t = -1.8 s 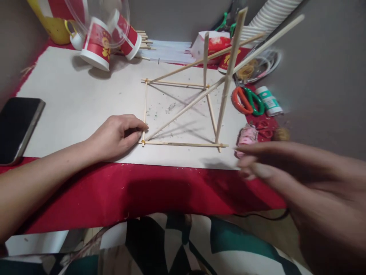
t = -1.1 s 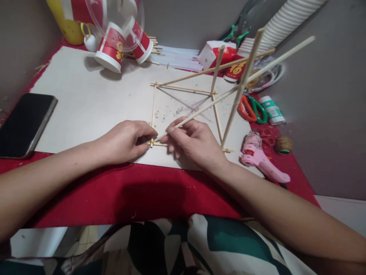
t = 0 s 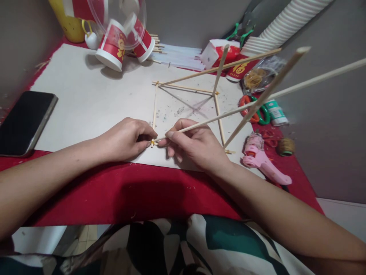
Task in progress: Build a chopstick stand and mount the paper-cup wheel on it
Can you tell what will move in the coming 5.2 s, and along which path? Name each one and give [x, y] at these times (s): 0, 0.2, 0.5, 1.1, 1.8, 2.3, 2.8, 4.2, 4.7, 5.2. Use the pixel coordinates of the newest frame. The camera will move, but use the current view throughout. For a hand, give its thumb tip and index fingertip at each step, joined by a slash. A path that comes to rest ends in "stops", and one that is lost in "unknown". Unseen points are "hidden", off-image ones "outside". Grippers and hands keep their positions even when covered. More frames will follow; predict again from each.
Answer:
wooden chopstick stand: [200, 109] [201, 109] [199, 109] [197, 110] [192, 110] [199, 106] [202, 107] [202, 107] [201, 104] [203, 101]
left hand: [150, 143]/[157, 142] [150, 143]/[157, 144] [148, 143]/[157, 143] [145, 144]/[158, 141] [146, 144]/[156, 139] [144, 143]/[151, 133] [138, 92]/[126, 99] [199, 74]/[196, 58] [233, 48]/[215, 50] [254, 18]/[223, 38]
right hand: [164, 133]/[172, 142] [163, 133]/[172, 142] [161, 135]/[166, 143] [160, 137]/[161, 138] [173, 149]/[170, 148] [285, 266]/[228, 218] unknown

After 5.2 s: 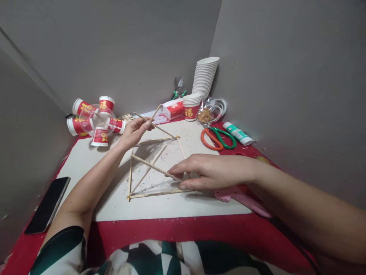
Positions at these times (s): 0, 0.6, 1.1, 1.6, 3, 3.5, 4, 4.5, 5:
wooden chopstick stand: [158, 159] [158, 160] [158, 160] [158, 159] [155, 152] stops
left hand: [154, 122]/[154, 123] [159, 135]/[158, 132] [155, 142]/[154, 138] [153, 136]/[150, 140] [153, 135]/[150, 135] [153, 139]/[152, 133] [155, 135]/[153, 126] [150, 120]/[147, 122] [149, 117]/[147, 119]
right hand: [179, 188]/[170, 186] [180, 185]/[187, 187] [184, 186]/[188, 189] [185, 187]/[191, 187] [182, 179]/[186, 182] [180, 176]/[188, 180] [181, 175]/[189, 177] [181, 178]/[188, 182] [179, 179]/[186, 183]

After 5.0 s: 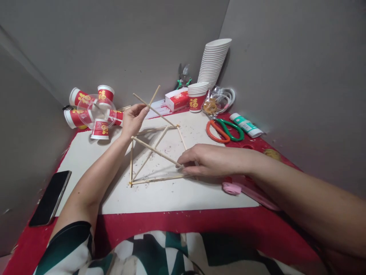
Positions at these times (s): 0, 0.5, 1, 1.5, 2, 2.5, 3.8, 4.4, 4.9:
wooden chopstick stand: [158, 147] [158, 146] [157, 145] [157, 146] [160, 146] [161, 146] [160, 141] [163, 135] [164, 139]
left hand: [152, 107]/[149, 109] [153, 108]/[150, 109] [152, 114]/[151, 110] [148, 118]/[145, 109] [130, 133]/[129, 128] [135, 139]/[134, 132] [139, 134]/[139, 131] [137, 134]/[138, 131] [152, 147]/[152, 139]
right hand: [184, 172]/[191, 176] [184, 170]/[191, 177] [184, 166]/[179, 169] [195, 144]/[187, 143] [184, 126]/[183, 126] [176, 130]/[176, 126] [209, 163]/[208, 167] [221, 133]/[222, 137] [210, 145]/[210, 148]

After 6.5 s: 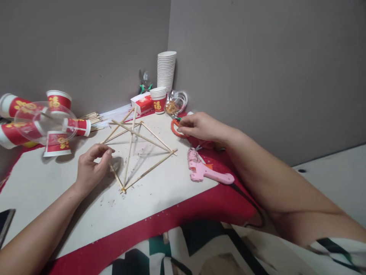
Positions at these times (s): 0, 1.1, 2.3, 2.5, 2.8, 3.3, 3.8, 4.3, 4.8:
wooden chopstick stand: [136, 145] [136, 145] [127, 148] [128, 145] [128, 144] [129, 147] [127, 150] [129, 147] [129, 151]
left hand: [111, 152]/[112, 155] [119, 132]/[116, 120] [115, 117]/[114, 118] [116, 115]/[115, 118] [114, 116]/[114, 118] [117, 120]/[114, 119] [118, 135]/[116, 131] [107, 162]/[106, 159] [111, 190]/[111, 186]
right hand: [178, 131]/[182, 135] [150, 140]/[153, 142] [142, 151]/[149, 151] [153, 154]/[159, 154] [159, 156]/[163, 158] [160, 158]/[165, 160] [158, 158]/[161, 161] [165, 150]/[167, 153] [170, 161]/[173, 162]

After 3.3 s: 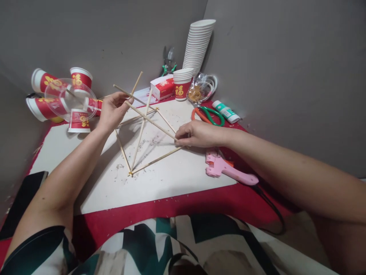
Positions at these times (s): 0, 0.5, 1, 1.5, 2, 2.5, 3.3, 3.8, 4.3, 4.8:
wooden chopstick stand: [145, 131] [142, 133] [145, 130] [144, 134] [142, 137] [142, 138] [140, 133] [140, 132] [139, 132] [137, 133]
left hand: [134, 101]/[132, 99] [135, 116]/[133, 112] [122, 142]/[121, 139] [124, 168]/[125, 165] [117, 178]/[121, 169] [120, 175]/[120, 168] [165, 165]/[162, 161] [173, 150]/[170, 156] [173, 149]/[173, 158] [173, 150]/[173, 157]
right hand: [175, 145]/[180, 148] [173, 145]/[176, 148] [182, 138]/[184, 141] [185, 149]/[189, 151] [182, 156]/[178, 153] [180, 157]/[174, 157] [193, 148]/[186, 152] [186, 151]/[183, 154] [183, 152]/[178, 154] [182, 153]/[179, 157]

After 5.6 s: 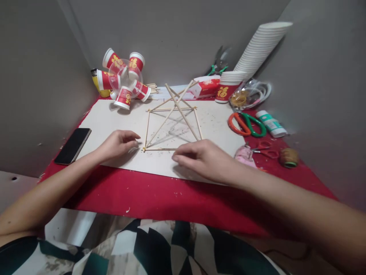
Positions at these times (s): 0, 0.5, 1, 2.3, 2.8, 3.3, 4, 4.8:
wooden chopstick stand: [173, 120] [173, 119] [171, 118] [169, 122] [172, 118] [178, 117] [184, 115] [177, 113]
left hand: [139, 143]/[141, 141] [144, 148]/[151, 146] [146, 148]/[152, 147] [146, 150]/[153, 147] [139, 147]/[149, 145] [141, 143]/[145, 140] [149, 109]/[147, 107] [180, 89]/[177, 88]
right hand: [176, 156]/[174, 162] [152, 137]/[153, 142] [152, 137]/[151, 145] [148, 139]/[151, 145] [150, 139]/[148, 138] [158, 166]/[155, 171] [252, 116]/[232, 114] [181, 110]/[175, 113]

